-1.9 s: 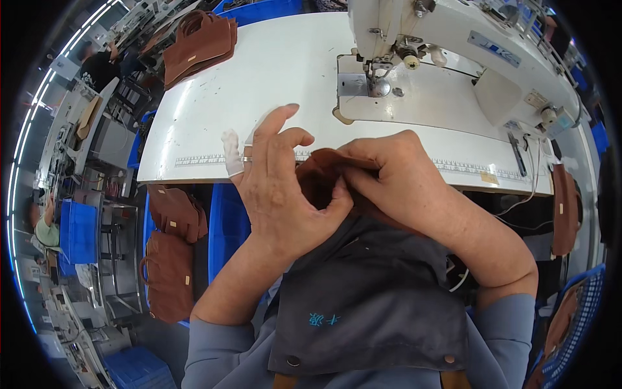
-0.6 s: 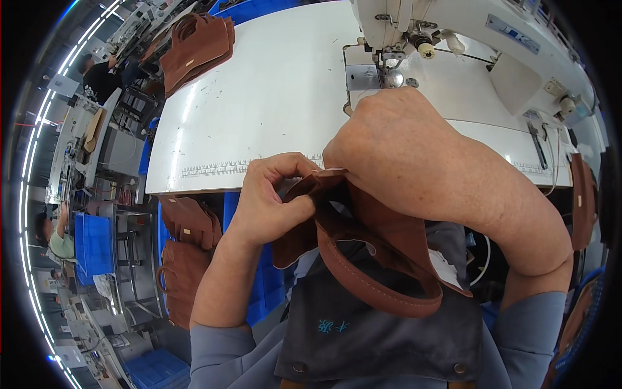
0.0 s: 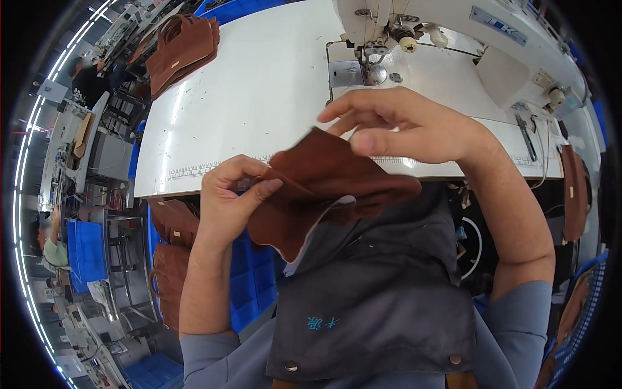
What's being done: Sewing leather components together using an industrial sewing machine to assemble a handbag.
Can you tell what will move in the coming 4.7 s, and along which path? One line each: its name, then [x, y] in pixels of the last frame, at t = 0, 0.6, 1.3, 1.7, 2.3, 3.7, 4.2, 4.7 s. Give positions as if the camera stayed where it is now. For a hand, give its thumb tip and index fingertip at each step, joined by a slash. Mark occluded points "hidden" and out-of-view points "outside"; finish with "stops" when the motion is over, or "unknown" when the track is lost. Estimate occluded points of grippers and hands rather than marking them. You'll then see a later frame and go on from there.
brown leather handbag body with white lining: [316, 190] [302, 179] [320, 157] [303, 152] [277, 168] [122, 139] [130, 156] [130, 156]
brown leather panel with handle and gold label: [183, 53] [183, 53] [183, 53] [183, 53] [183, 53] [183, 53] [193, 50] [197, 58]
left hand: [278, 188]/[272, 177] [219, 166]/[220, 162] [327, 193]/[341, 171] [324, 178]/[337, 162] [328, 262]/[326, 245] [155, 108]/[147, 109] [190, 34]/[180, 35] [184, 31]/[181, 38]
right hand: [350, 161]/[330, 131] [368, 169]/[358, 154] [358, 120]/[351, 116] [358, 119]/[352, 117] [331, 102]/[325, 102] [242, 124]/[235, 109] [241, 137]/[232, 121] [239, 141]/[230, 127]

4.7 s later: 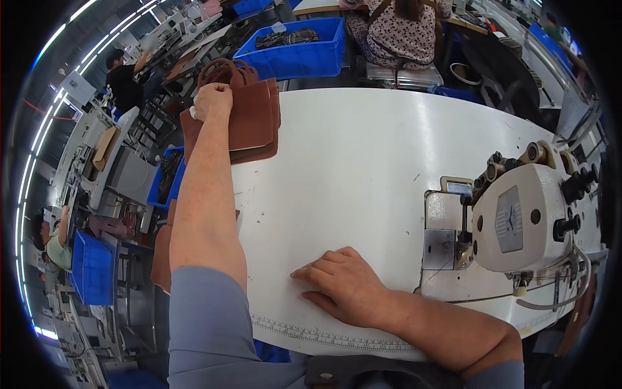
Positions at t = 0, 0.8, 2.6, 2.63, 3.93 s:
brown leather panel with handle and gold label: [243, 119] [235, 141] [208, 272] [212, 284] outside
left hand: [231, 81]/[227, 88] [242, 100]/[230, 108] [39, 169]/[64, 215] [38, 180]/[65, 226] outside
right hand: [305, 296]/[297, 277] [306, 293]/[297, 275] [324, 256]/[315, 224] [325, 258]/[315, 226] [514, 364]/[514, 355]

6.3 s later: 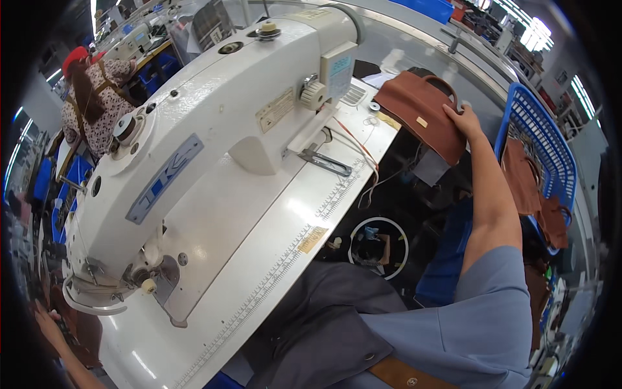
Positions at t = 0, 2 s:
brown leather handbag with gold label: [423, 115] outside
left hand: [38, 301]/[36, 297] [72, 313]/[69, 312]
right hand: [442, 106]/[460, 106] [478, 72]/[444, 19]

